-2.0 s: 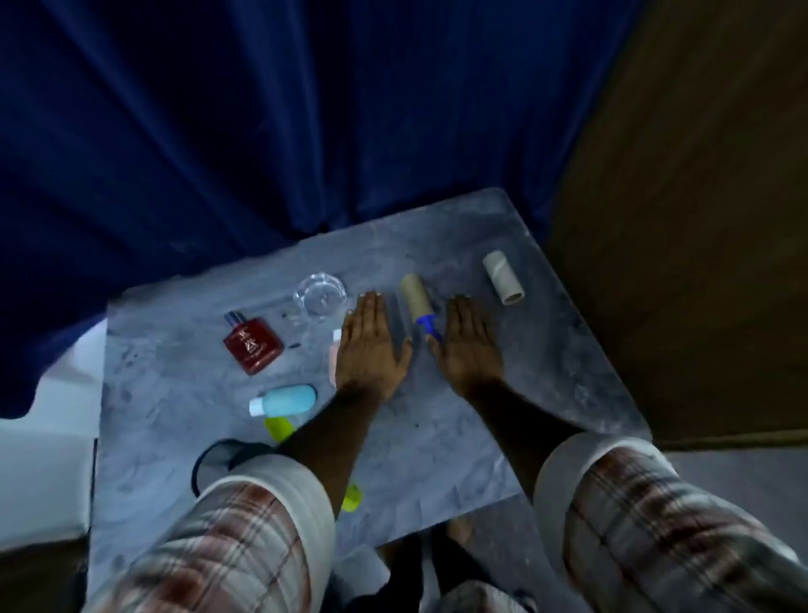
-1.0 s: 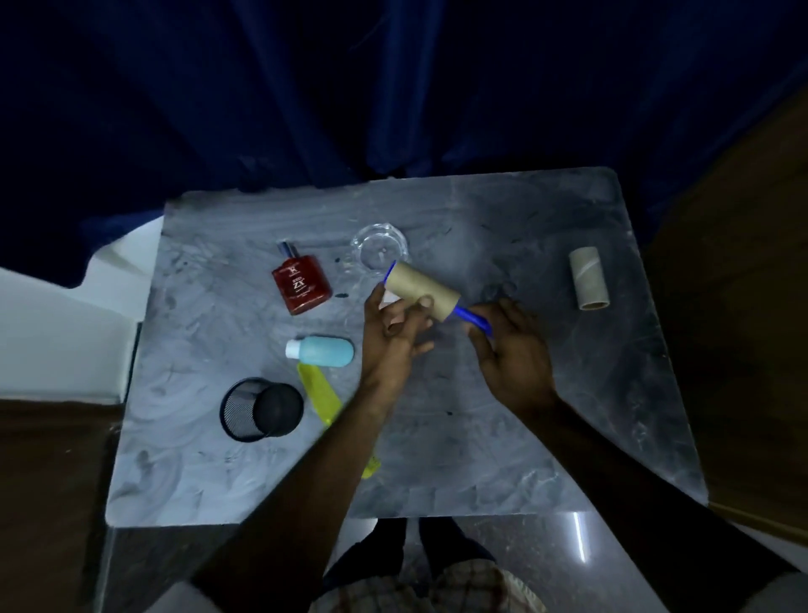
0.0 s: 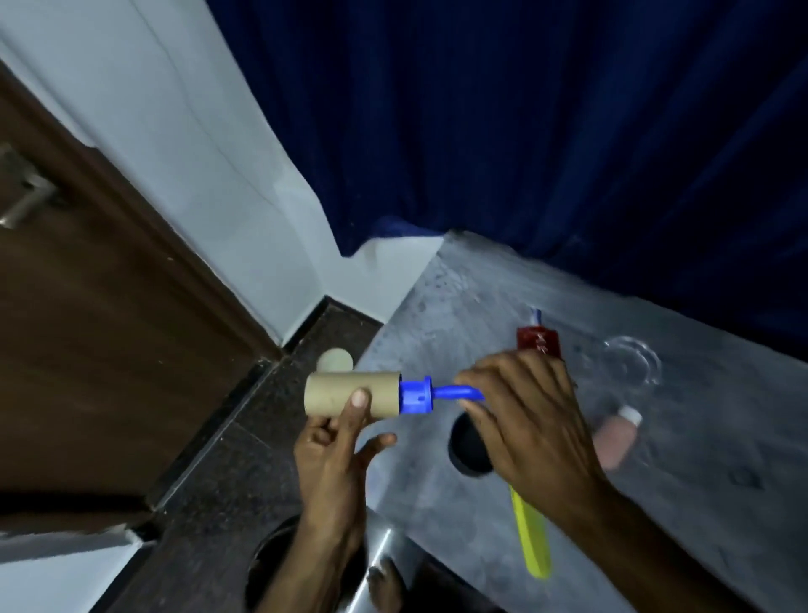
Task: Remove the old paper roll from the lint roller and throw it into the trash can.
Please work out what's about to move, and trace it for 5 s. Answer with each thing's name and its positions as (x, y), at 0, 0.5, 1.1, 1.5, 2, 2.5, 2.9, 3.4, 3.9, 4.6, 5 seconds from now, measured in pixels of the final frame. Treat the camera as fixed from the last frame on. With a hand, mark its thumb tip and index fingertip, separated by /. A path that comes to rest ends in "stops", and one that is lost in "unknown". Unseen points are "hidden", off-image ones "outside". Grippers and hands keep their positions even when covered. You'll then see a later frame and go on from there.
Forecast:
blue plastic lint roller: (432, 394) (262, 429) (186, 494) (174, 505) (159, 543) (197, 526) (206, 539) (224, 514) (248, 533) (192, 574) (224, 509)
brown cardboard roll: (352, 394) (187, 444) (97, 548) (95, 574) (87, 607) (130, 591) outside outside (275, 595) (296, 574) (307, 563)
left hand: (362, 390)/(359, 387) (193, 451)/(191, 441) (110, 552)/(103, 544) (97, 570)/(115, 557) outside/(114, 590) (125, 593)/(147, 582) outside/(164, 607) outside (275, 585)/(278, 589) outside (222, 537)/(236, 536)
right hand: (475, 394)/(467, 386) (285, 421)/(283, 425) (202, 474)/(206, 478) (196, 483)/(188, 474) (179, 524)/(178, 513) (217, 508)/(210, 500) (216, 515)/(222, 512) (237, 502)/(237, 496) (264, 530)/(257, 522) (225, 556)/(203, 550) (262, 500)/(243, 490)

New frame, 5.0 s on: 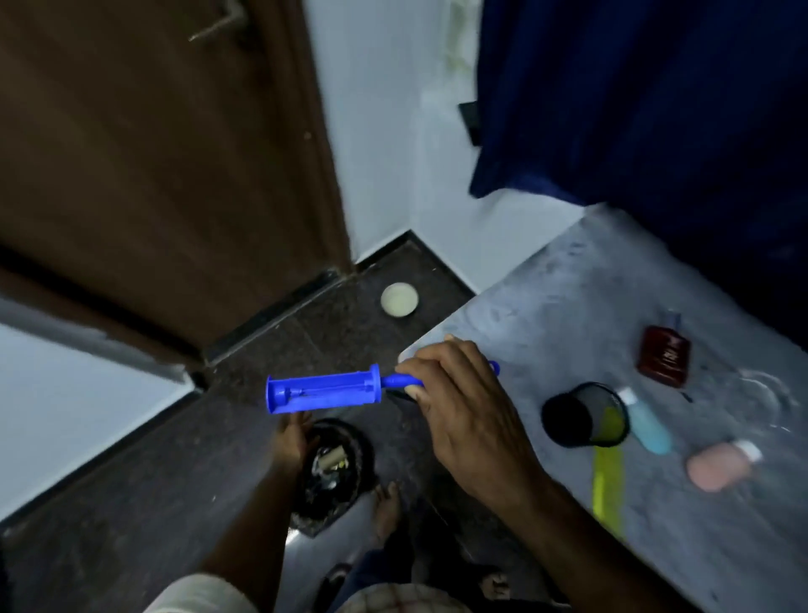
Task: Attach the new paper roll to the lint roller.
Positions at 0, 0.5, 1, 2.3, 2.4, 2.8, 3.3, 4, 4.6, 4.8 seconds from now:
blue plastic lint roller: (381, 383) (652, 425) outside outside outside outside outside outside outside outside
left hand: (298, 411)/(312, 415) (467, 342)/(463, 313) outside/(804, 397) outside outside outside outside outside outside outside
right hand: (424, 387)/(406, 372) (704, 455)/(683, 432) outside outside outside outside outside outside outside unknown

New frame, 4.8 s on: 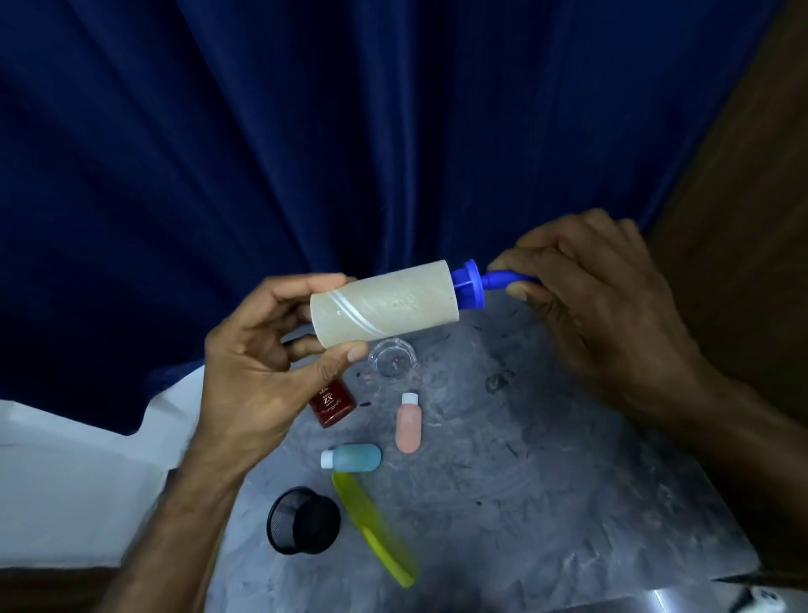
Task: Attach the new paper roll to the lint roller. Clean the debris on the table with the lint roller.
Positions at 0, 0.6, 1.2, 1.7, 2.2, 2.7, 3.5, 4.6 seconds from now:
blue plastic lint roller: (480, 283) (470, 270) (493, 281) (516, 305) (492, 395) (465, 390) (469, 399) (617, 390)
off-white paper roll: (384, 305) (382, 280) (426, 279) (472, 272) (482, 359) (444, 359) (451, 368) (612, 356)
left hand: (365, 353)/(338, 286) (372, 336)/(351, 268) (411, 332)/(395, 271) (449, 399)/(458, 392) (475, 459)/(466, 426) (475, 460)/(459, 431) (468, 458)/(452, 424) (468, 457)/(452, 422)
right hand: (521, 278)/(502, 260) (508, 268)/(493, 249) (531, 282)/(520, 263) (532, 316)/(527, 306) (492, 409)/(491, 417) (468, 401)/(473, 395) (467, 403)/(477, 402) (616, 398)/(629, 400)

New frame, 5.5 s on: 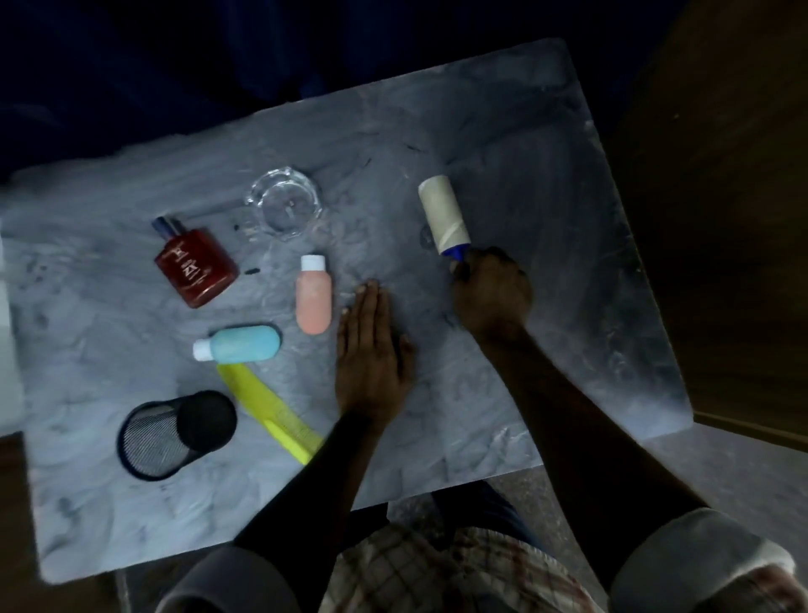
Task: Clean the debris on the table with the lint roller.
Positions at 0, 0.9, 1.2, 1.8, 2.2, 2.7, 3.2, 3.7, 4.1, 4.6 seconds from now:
blue plastic lint roller: (457, 252) (440, 256) (517, 246) (616, 268) (516, 264) (389, 259) (400, 252) (546, 249) (609, 273) (524, 253)
off-white paper roll: (443, 214) (428, 217) (518, 203) (635, 230) (519, 225) (372, 220) (384, 214) (554, 209) (631, 235) (525, 212)
left hand: (396, 335)/(374, 291) (385, 337)/(372, 293) (385, 337)/(372, 293) (382, 333)/(371, 293) (384, 335)/(371, 293) (383, 338)/(370, 295) (378, 341)/(369, 296) (375, 339)/(371, 296) stops
right hand: (458, 274)/(469, 276) (442, 263)/(451, 266) (517, 253)/(524, 260) (621, 285)/(623, 284) unknown

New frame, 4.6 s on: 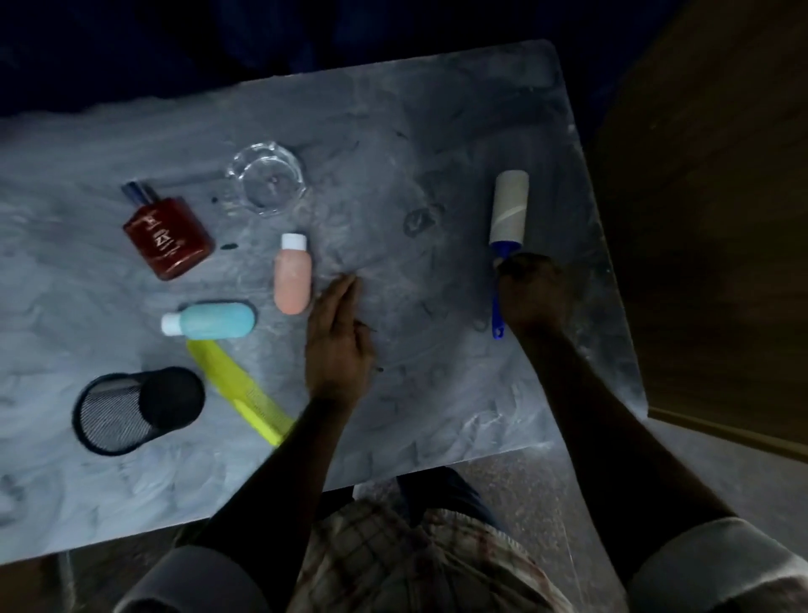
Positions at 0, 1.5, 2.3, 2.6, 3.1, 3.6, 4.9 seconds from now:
blue plastic lint roller: (505, 248) (534, 241) (525, 242) (445, 258) (381, 277) (371, 278) (538, 234)
off-white paper roll: (509, 207) (530, 200) (518, 202) (432, 218) (365, 237) (353, 241) (539, 195)
right hand: (517, 253)/(512, 267) (527, 253)/(537, 262) (523, 256)/(532, 275) (449, 274)/(457, 282) (379, 282)/(392, 285) (371, 300)/(396, 299) (528, 252)/(536, 267)

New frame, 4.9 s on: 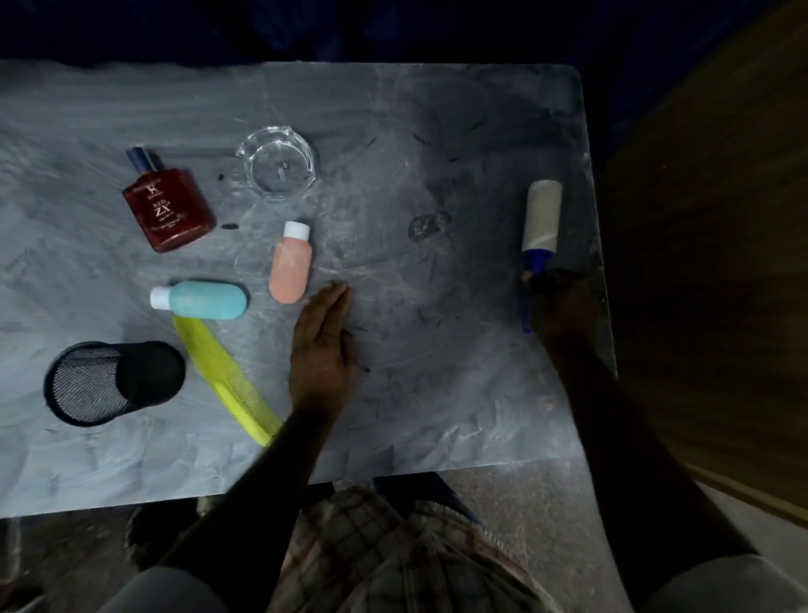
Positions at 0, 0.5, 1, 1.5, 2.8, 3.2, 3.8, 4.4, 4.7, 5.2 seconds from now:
blue plastic lint roller: (538, 254) (594, 268) (510, 244) (395, 257) hidden (553, 256) (372, 259) (429, 246) (524, 249) (569, 262)
off-white paper roll: (543, 216) (603, 230) (508, 204) (383, 219) hidden (562, 218) (359, 222) (423, 206) (529, 211) (579, 225)
right hand: (526, 271)/(532, 287) (584, 287)/(607, 294) (504, 260)/(518, 267) (397, 278)/(410, 284) unknown

